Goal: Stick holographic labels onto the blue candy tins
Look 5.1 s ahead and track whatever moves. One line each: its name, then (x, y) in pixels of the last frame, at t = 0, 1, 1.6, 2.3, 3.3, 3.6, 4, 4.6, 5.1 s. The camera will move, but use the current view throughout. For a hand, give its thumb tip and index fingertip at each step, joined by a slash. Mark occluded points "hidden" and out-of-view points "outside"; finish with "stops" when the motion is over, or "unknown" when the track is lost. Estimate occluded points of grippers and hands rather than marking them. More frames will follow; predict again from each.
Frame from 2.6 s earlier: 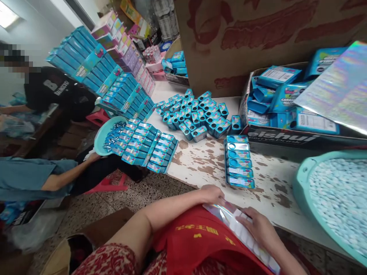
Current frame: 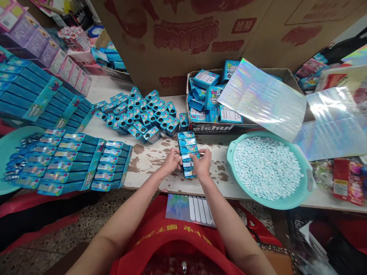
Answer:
partly used holographic label sheet: (194, 210) (199, 216) (196, 198) (199, 197) (194, 201) (194, 201) (194, 201) (198, 197) (192, 205)
holographic label strip: hidden hidden hidden (185, 191) (186, 148) stops
left hand: (182, 157)/(180, 154) (186, 200)/(185, 194) (181, 186)/(182, 187) (181, 183)/(182, 185) (178, 149)/(179, 148) (179, 149)/(180, 147) (176, 171)/(175, 170) (177, 182)/(176, 188) (173, 174)/(178, 174)
right hand: (193, 154)/(197, 153) (189, 199)/(189, 193) (191, 192)/(190, 183) (187, 196)/(185, 200) (189, 146)/(191, 148) (193, 147)/(195, 144) (205, 159)/(206, 156) (182, 194)/(179, 189) (188, 184)/(192, 188)

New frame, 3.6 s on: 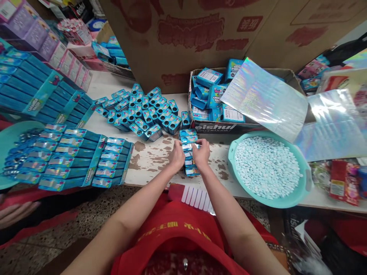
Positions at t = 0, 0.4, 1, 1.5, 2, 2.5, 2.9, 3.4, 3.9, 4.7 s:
partly used holographic label sheet: (194, 198) (194, 198) (198, 195) (193, 202) (193, 202) (193, 202) (193, 202) (199, 197) (200, 192) (191, 201)
holographic label strip: hidden hidden (181, 186) (181, 183) (186, 147) (189, 139) (189, 140) (189, 140) (189, 140) hidden
holographic label strip: hidden hidden hidden hidden hidden hidden hidden hidden (178, 185) (184, 132)
left hand: (181, 147)/(182, 144) (178, 168)/(177, 167) (178, 180)/(177, 185) (175, 171)/(179, 171) (182, 147)/(184, 148) (180, 141)/(179, 137) (179, 165)/(176, 167) (176, 182)/(173, 185) (175, 179)/(173, 182) (179, 135)/(180, 130)
right hand: (194, 145)/(197, 143) (207, 157)/(209, 154) (183, 192)/(180, 186) (190, 182)/(194, 185) (190, 145)/(191, 146) (191, 138)/(195, 135) (199, 151)/(199, 148) (177, 188)/(174, 182) (182, 188)/(183, 193) (188, 132)/(189, 134)

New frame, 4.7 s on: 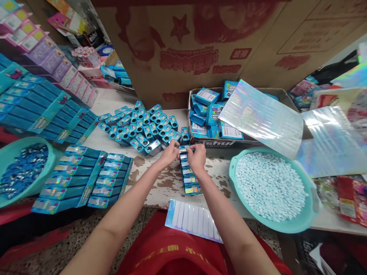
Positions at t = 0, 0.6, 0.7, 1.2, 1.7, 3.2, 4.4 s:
tray of blue candy tins: (191, 171) (191, 171) (191, 171) (185, 178) (90, 176) (98, 182) (97, 183)
partly used holographic label sheet: (194, 220) (194, 220) (194, 220) (194, 220) (194, 220) (197, 185) (189, 188)
left hand: (179, 151)/(180, 147) (177, 148)/(179, 147) (178, 150)/(180, 148) (180, 164)/(181, 157) (94, 170)/(92, 157) (103, 200)/(65, 205) (103, 204)/(62, 211)
right hand: (188, 148)/(189, 150) (188, 147)/(194, 146) (189, 146)/(195, 146) (191, 164)/(185, 164) (100, 168)/(105, 159) (205, 163)/(207, 169) (197, 167)/(199, 162)

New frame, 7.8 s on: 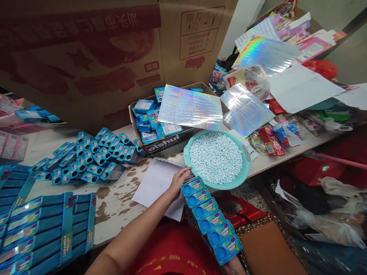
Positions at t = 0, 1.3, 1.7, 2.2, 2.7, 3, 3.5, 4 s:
tray of blue candy tins: (211, 220) (184, 186) stops
partly used holographic label sheet: (159, 187) (115, 192) (140, 209) (140, 215) (135, 225) (128, 239) (89, 272) outside
left hand: (187, 171)/(190, 168) (63, 215)/(70, 195) (132, 251)/(143, 238) (116, 242)/(118, 238) (101, 261)/(102, 231) (81, 267)/(89, 261) outside (86, 271)/(102, 261)

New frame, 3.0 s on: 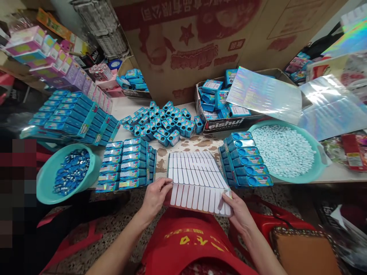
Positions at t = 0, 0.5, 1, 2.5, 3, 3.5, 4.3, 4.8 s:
partly used holographic label sheet: (197, 182) (196, 182) (175, 207) (239, 220) hidden hidden hidden hidden
holographic label strip: hidden hidden (181, 197) (234, 198) (255, 188) (276, 177) (242, 133) (236, 135)
left hand: (171, 184)/(173, 183) (184, 189)/(188, 195) (185, 183)/(191, 183) (237, 188)/(225, 182) unknown
right hand: (221, 193)/(220, 187) (202, 195)/(200, 186) (193, 186)/(192, 193) (281, 223)/(275, 222) unknown

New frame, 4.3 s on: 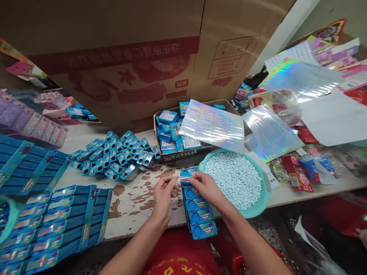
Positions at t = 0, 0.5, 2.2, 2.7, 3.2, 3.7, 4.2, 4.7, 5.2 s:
tray of blue candy tins: (198, 205) (198, 205) (197, 205) (172, 192) (166, 184) stops
left hand: (177, 178)/(174, 179) (182, 173)/(180, 176) (180, 186)/(197, 190) unknown
right hand: (189, 178)/(192, 185) (194, 171)/(196, 173) unknown

